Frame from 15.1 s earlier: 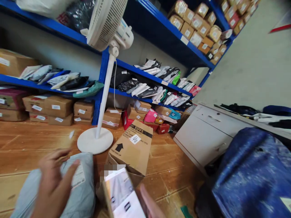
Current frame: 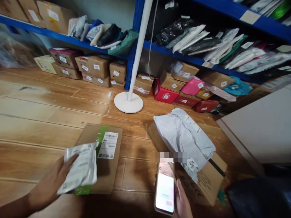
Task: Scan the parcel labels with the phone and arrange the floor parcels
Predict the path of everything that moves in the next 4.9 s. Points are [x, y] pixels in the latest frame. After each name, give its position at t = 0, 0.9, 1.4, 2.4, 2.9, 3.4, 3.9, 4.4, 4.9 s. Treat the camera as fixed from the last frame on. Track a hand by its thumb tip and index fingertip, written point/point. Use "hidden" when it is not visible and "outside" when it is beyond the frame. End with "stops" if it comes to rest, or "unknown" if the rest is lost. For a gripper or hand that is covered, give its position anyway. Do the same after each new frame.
smartphone: [165, 185] [128, 201] [124, 203] [121, 197] [120, 193] [114, 200] [117, 193] stops
left hand: [69, 182]/[73, 160] [121, 166]/[121, 187] [119, 166]/[116, 195] unknown
right hand: [176, 178]/[163, 175] [140, 185]/[133, 175] [138, 191]/[132, 183] unknown

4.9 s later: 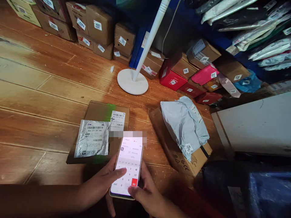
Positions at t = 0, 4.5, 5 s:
right hand: [130, 187]/[130, 157] [126, 177]/[131, 147] [130, 184]/[132, 148]

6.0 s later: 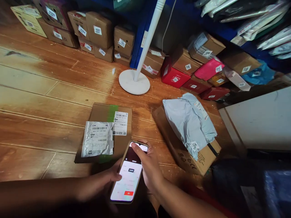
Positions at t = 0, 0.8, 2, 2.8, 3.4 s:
smartphone: [129, 173] [126, 170] [125, 168] [124, 168] [123, 169]
left hand: [121, 176]/[133, 159] [117, 175]/[127, 156] [116, 173]/[127, 154] [117, 167]/[126, 152] [115, 170]/[127, 153]
right hand: [133, 142]/[138, 142] [129, 158]/[132, 150] [131, 169]/[131, 152] [124, 184]/[128, 153] [130, 169]/[128, 152]

